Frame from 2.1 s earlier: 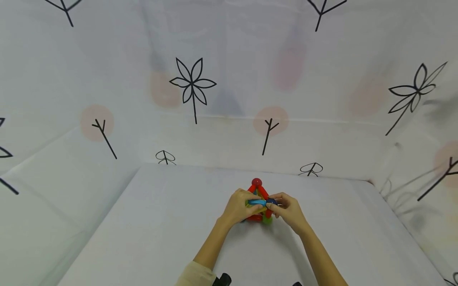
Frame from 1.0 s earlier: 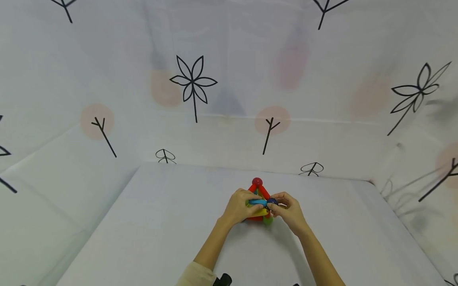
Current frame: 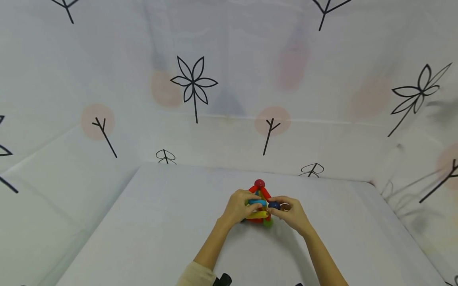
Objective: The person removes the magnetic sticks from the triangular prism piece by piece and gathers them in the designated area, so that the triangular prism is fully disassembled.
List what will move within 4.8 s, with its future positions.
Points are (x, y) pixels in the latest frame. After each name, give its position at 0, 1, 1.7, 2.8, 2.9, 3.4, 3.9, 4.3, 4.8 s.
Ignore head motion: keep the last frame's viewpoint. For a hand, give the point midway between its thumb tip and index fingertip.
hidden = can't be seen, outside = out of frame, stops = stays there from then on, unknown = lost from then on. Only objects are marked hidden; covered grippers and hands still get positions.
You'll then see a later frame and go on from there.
dark blue magnetic ball: (275, 206) (278, 204) (280, 204) (311, 214) (311, 213) (307, 208) (295, 193) stops
left hand: (268, 204) (267, 203) (267, 203) (258, 200) stops
right hand: (276, 206) (281, 203) (284, 201) (318, 215) (318, 214) (314, 207) (302, 193) stops

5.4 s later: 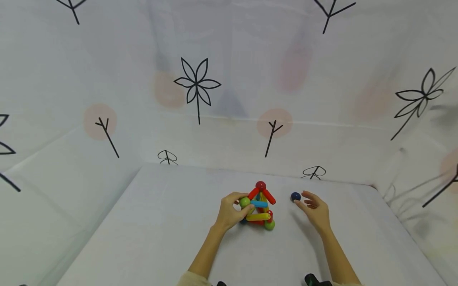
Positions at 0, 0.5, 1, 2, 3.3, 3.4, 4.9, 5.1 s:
short red magnetic stick: (269, 197) (269, 197) (268, 195) (274, 192) (275, 189) (276, 189) (325, 216) (325, 216)
right hand: (306, 196) (287, 197) (275, 196) (278, 193) (274, 188) (275, 189) (330, 216) (331, 217)

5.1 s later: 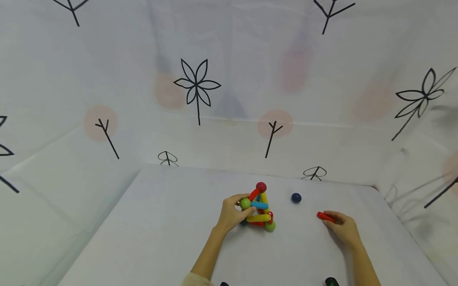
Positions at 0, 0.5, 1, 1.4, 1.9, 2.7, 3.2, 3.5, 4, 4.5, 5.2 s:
short light blue magnetic stick: (260, 205) (260, 205) (260, 205) (260, 205) (260, 205) (260, 205) (266, 201) (278, 202) (311, 211) (325, 226) (327, 228)
right hand: (332, 218) (333, 215) (304, 201) (278, 203) (268, 207) (264, 206) (270, 203) (281, 203) (315, 210) (331, 227) (334, 230)

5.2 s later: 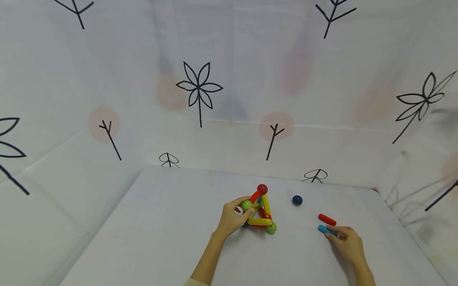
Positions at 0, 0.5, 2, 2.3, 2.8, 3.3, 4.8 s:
left hand: (259, 205) (259, 206) (259, 205) (258, 205) (259, 206) (259, 206) (255, 217)
right hand: (335, 232) (337, 228) (291, 213) (274, 219) (267, 221) (268, 224) (269, 210)

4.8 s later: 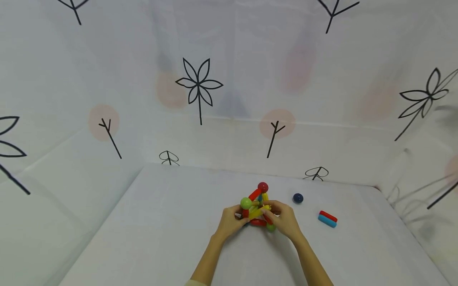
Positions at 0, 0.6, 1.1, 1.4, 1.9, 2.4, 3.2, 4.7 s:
long yellow magnetic stick: (259, 212) (259, 212) (257, 211) (254, 211) (260, 209) (283, 207) (369, 225) (364, 230)
right hand: (269, 208) (269, 208) (268, 206) (260, 207) (270, 204) (301, 203) (388, 227) (383, 233)

